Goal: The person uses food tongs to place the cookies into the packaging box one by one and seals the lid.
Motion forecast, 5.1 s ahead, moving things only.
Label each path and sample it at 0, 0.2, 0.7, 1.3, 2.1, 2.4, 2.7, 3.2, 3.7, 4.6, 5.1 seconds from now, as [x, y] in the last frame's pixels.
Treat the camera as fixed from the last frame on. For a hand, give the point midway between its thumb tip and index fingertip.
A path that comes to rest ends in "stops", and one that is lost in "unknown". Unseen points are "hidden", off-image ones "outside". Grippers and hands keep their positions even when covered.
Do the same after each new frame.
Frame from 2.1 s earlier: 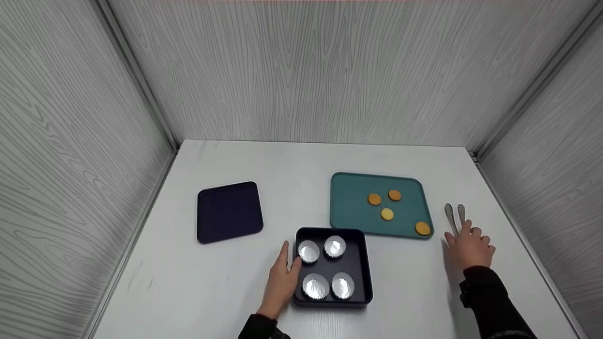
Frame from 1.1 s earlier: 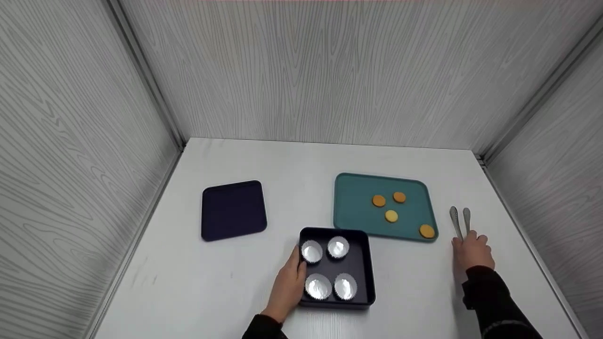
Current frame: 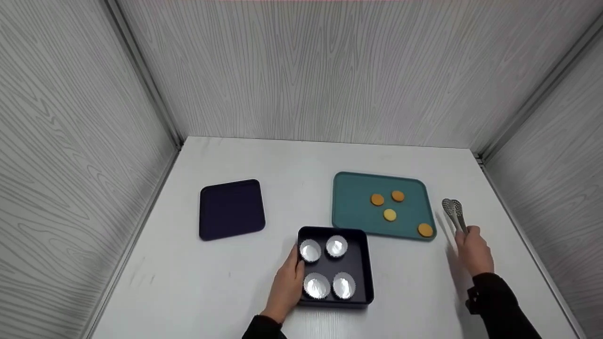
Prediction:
metal food tongs: [456, 217] [450, 215] [437, 230] [440, 235] [427, 230] [430, 232] [428, 232] [423, 233] [422, 235] [406, 222] [382, 231]
round orange cookie: [425, 230] [425, 230] [425, 230] [425, 230] [415, 223] [414, 223] [412, 222] [406, 223] [406, 224] [390, 209] [363, 220]
right hand: [460, 227] [453, 224] [443, 240] [445, 245] [432, 236] [433, 240] [430, 237] [426, 235] [426, 238] [413, 230] [391, 237]

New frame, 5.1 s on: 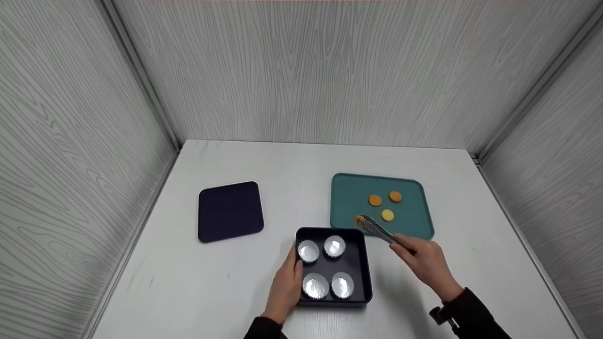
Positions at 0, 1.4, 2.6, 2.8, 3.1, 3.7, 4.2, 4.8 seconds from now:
metal food tongs: [379, 231] [350, 253] [360, 241] [365, 235] [380, 225] [406, 216] [408, 219] [408, 223]
round orange cookie: [360, 220] [330, 248] [329, 255] stops
right hand: [388, 237] [353, 255] [364, 243] [371, 239] [386, 230] [411, 221] stops

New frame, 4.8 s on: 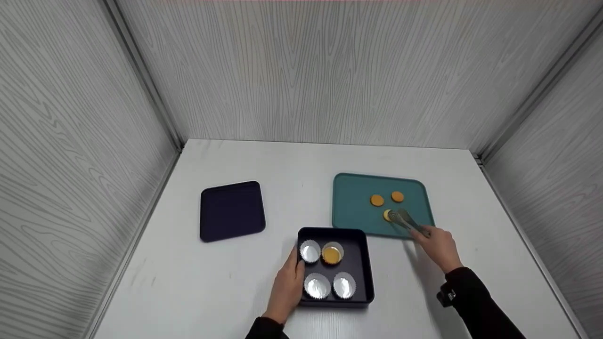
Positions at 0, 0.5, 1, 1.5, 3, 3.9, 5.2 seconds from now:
metal food tongs: [410, 223] [407, 223] [405, 223] [403, 222] [397, 227] [400, 226] [390, 211]
round yellow cookie: [389, 216] [389, 216] [387, 216] [386, 215] [381, 215] [385, 212] [372, 195]
right hand: [411, 225] [408, 224] [407, 224] [405, 225] [400, 229] [404, 229] [395, 217]

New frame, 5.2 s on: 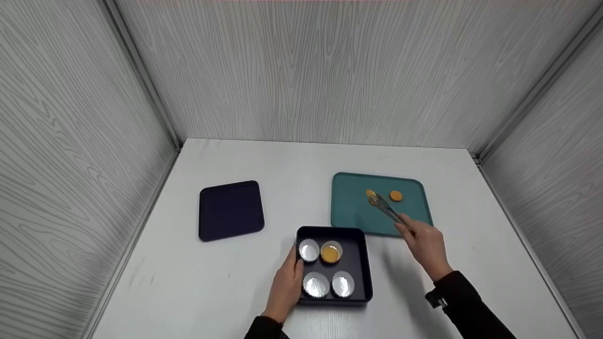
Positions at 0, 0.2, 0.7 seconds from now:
metal food tongs: [388, 210] [386, 211] [369, 218]
round yellow cookie: [370, 194] [366, 195] [349, 202]
right hand: [394, 216] [391, 217] [376, 224]

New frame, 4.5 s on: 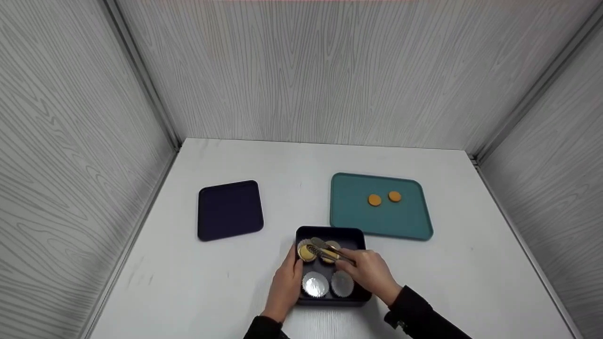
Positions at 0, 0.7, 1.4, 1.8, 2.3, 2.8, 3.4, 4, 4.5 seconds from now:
metal food tongs: [329, 251] [353, 232] [393, 210] [409, 206] [415, 203] [412, 203] [409, 205] [405, 203] [404, 204]
right hand: [332, 251] [359, 234] [397, 215] [411, 206] [416, 204] [411, 205] [407, 209] [405, 205] [404, 204]

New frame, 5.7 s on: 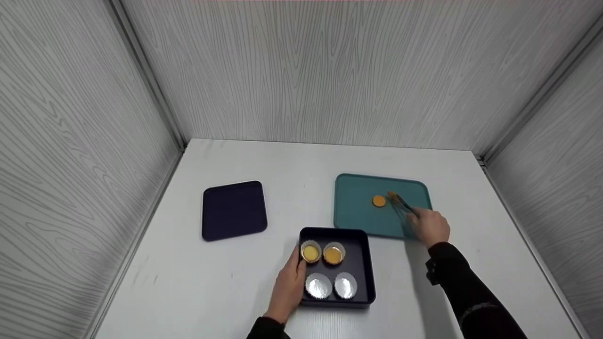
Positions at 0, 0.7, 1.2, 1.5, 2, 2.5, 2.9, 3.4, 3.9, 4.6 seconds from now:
metal food tongs: [405, 207] [405, 207] [404, 206] [401, 206] [392, 207] [381, 213] [375, 221] [370, 233] [369, 247] [365, 270]
round orange cookie: [392, 195] [391, 194] [391, 192] [387, 191] [375, 192] [363, 198] [356, 206] [350, 221] [347, 237] [343, 265]
right hand: [405, 207] [406, 208] [407, 209] [405, 210] [396, 212] [389, 218] [384, 225] [379, 236] [377, 249] [375, 270]

